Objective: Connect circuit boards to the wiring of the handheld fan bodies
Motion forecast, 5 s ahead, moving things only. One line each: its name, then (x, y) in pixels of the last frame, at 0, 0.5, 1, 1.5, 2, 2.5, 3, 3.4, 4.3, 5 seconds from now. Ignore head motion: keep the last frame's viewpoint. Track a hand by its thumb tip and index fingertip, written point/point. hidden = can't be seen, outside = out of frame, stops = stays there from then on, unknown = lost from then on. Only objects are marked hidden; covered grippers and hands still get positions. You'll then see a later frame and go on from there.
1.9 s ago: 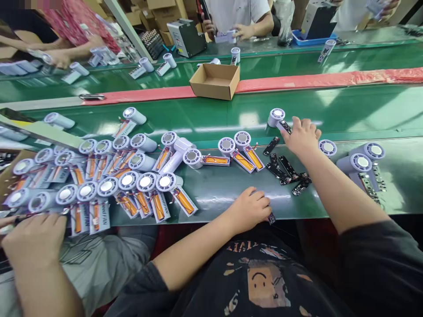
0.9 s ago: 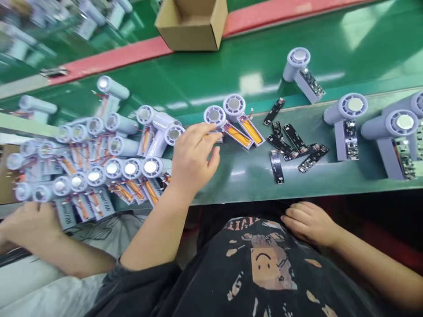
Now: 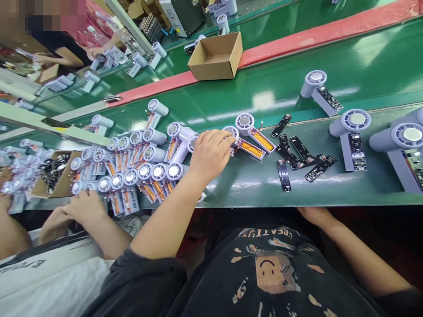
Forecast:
lavender fan body with orange battery: (240, 142) (249, 151) (258, 189) (240, 181) (242, 185) (253, 194) (247, 183) (247, 184) (245, 186) (236, 183)
black circuit board: (284, 174) (284, 174) (284, 174) (284, 174) (284, 174) (284, 174) (269, 160) (214, 198) (209, 197) (229, 198)
left hand: (231, 148)/(238, 141) (238, 150)/(246, 147) (246, 187)/(256, 181) (238, 192)/(235, 193) (230, 191)/(234, 191) (258, 167)/(270, 166) (252, 165)/(257, 165) (202, 201)/(205, 200) (208, 193)/(209, 195) (228, 199)/(236, 192)
right hand: (294, 205)/(287, 204) (291, 228)/(280, 216) (289, 193)/(282, 182) (256, 200)/(249, 192) (256, 183)/(256, 187) (252, 193)/(250, 195) (250, 195)/(246, 196) (251, 191)/(247, 192) (250, 191)/(246, 193) (239, 196)/(238, 199)

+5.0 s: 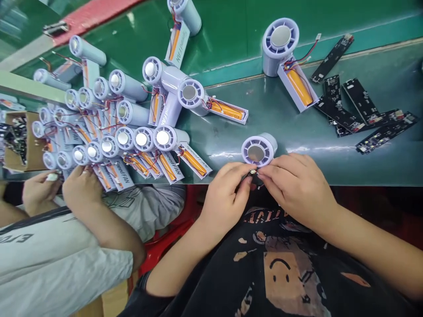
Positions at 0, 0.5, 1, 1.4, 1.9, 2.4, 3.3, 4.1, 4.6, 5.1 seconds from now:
lavender fan body with orange battery: (259, 156) (261, 156) (261, 156) (263, 156) (264, 154) (271, 163) (272, 167) (273, 164) (272, 162) (269, 155)
black circuit board: (249, 177) (255, 170) (247, 182) (255, 180) (252, 177) (259, 184) (256, 178) (260, 180) (262, 184) (263, 177)
left hand: (246, 177)/(257, 168) (246, 179)/(258, 167) (247, 180)/(252, 170) (254, 182)/(260, 173) (255, 178)/(259, 167) (263, 177)/(260, 167) (264, 182)/(258, 168) (265, 185)/(269, 167) (280, 191)/(270, 172) (281, 181)/(269, 165)
right hand: (263, 175)/(260, 177) (264, 173)/(261, 177) (264, 174)/(264, 180) (266, 173)/(265, 180) (271, 187)/(270, 182) (284, 183)/(277, 182) (283, 177)/(282, 178) (281, 174)/(278, 178) (279, 187)/(277, 191) (280, 182)/(280, 184)

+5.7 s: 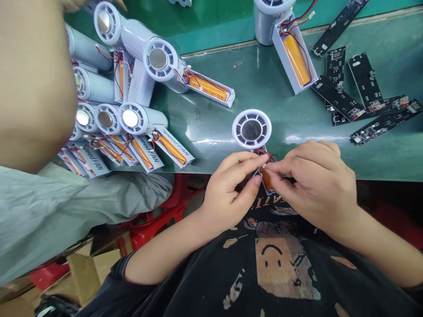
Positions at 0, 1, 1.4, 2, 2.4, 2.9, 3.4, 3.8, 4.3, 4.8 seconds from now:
lavender fan body with orange battery: (256, 143) (257, 140) (259, 141) (261, 148) (259, 146) (261, 144) (262, 148) (267, 129) (268, 132) (272, 138)
black circuit board: (254, 173) (243, 178) (250, 160) (243, 164) (243, 167) (250, 173) (259, 180) (268, 188) (280, 188) (283, 188)
left hand: (259, 177)/(275, 158) (254, 177)/(258, 174) (253, 167)/(257, 180) (244, 170)/(253, 149) (250, 170)/(252, 158) (250, 169)/(262, 160) (253, 172)/(265, 163) (265, 240)/(278, 150) (262, 165)/(269, 167) (257, 160)/(261, 160)
right hand: (272, 164)/(273, 174) (262, 168)/(259, 171) (262, 171)/(256, 169) (264, 158)/(259, 160) (264, 165)/(261, 167) (264, 163)/(265, 168) (264, 163)/(264, 166) (267, 192)/(278, 185) (268, 197)/(267, 202) (270, 177)/(267, 186)

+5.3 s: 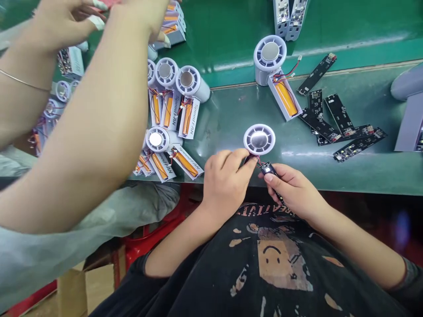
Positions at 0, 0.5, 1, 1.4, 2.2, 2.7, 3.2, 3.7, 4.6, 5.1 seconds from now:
lavender fan body with orange battery: (258, 145) (253, 155) (255, 150) (257, 146) (260, 170) (258, 171) (260, 174) (261, 177) outside outside
black circuit board: (272, 179) (267, 169) (267, 171) (266, 168) (271, 173) (279, 176) (273, 175) (281, 179) outside outside
lavender fan body with orange battery: (276, 76) (276, 76) (276, 76) (276, 76) (276, 76) (276, 76) (276, 76) (276, 76) (276, 76) (345, 65)
left hand: (251, 166)/(256, 162) (246, 165)/(254, 160) (245, 173)/(253, 162) (245, 169)/(252, 162) (247, 161)/(262, 148) (256, 176)/(257, 155) (251, 130)/(262, 132) (261, 180)/(262, 158) (260, 130)/(257, 122) (275, 165)/(269, 165)
right hand: (260, 175)/(258, 179) (259, 167)/(260, 176) (256, 168)/(259, 174) (256, 167)/(260, 174) (262, 175)/(273, 184) (275, 178)/(275, 164) (281, 181)/(273, 174) (274, 182)/(272, 161) (372, 107)/(389, 89) (352, 92)/(358, 81)

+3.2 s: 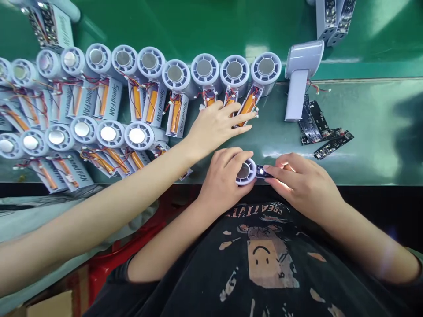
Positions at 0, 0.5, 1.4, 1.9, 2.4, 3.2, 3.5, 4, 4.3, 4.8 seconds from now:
lavender fan body with orange battery: (251, 173) (250, 175) (412, 100) stops
black circuit board: (264, 172) (269, 176) (417, 123) stops
lavender fan body with orange battery: (301, 75) (301, 75) (301, 75) (315, 80) (300, 150) (273, 164) (275, 163) (260, 161) (258, 159) (261, 161)
black circuit board: hidden hidden hidden hidden hidden (330, 117) (310, 189) (260, 204) (257, 183) (259, 186)
left hand: (242, 129)/(253, 131) (252, 177)/(254, 156) (251, 129)/(248, 121) (266, 162)/(261, 162) (257, 180)/(262, 161) (260, 163)/(265, 166) (264, 202)/(279, 186) (256, 200)/(260, 197) (247, 181)/(257, 166) (249, 182)/(258, 165)
right hand: (271, 177)/(264, 171) (264, 179)/(262, 159) (344, 113)/(355, 99) (328, 99)/(332, 90) (331, 170)/(335, 178) (342, 130)/(336, 123) (349, 205)/(343, 207) (278, 169)/(269, 166) (271, 173)/(265, 175) (281, 159)/(280, 156)

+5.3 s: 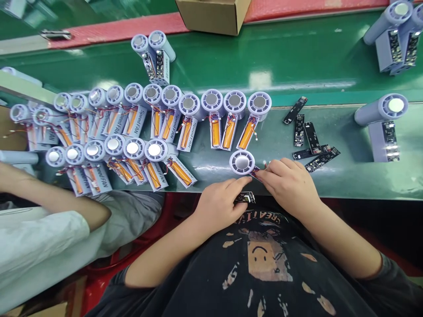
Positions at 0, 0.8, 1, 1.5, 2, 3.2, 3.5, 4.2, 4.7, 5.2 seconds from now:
lavender fan body with orange battery: (250, 168) (259, 178) (258, 177) (256, 178) (251, 177) stops
black circuit board: (245, 197) (247, 188) (244, 187) (239, 182) (241, 188) (238, 187) (239, 191) (237, 195) (243, 189) (243, 189)
left hand: (240, 195)/(250, 177) (254, 186)/(257, 186) (249, 186)/(253, 187) (246, 190)/(245, 180) (238, 189)/(245, 181) (242, 191)/(246, 181) (235, 195)/(247, 188) (245, 193)/(246, 195) (243, 192)/(243, 182) (244, 192)/(247, 184)
right hand: (261, 175)/(259, 175) (268, 188)/(262, 189) (260, 188)/(255, 182) (256, 182)/(252, 185) (251, 181)/(253, 192) (264, 184)/(260, 174) (272, 174)/(269, 172) (251, 191)/(247, 194) (253, 185)/(251, 191) (253, 185)/(252, 191)

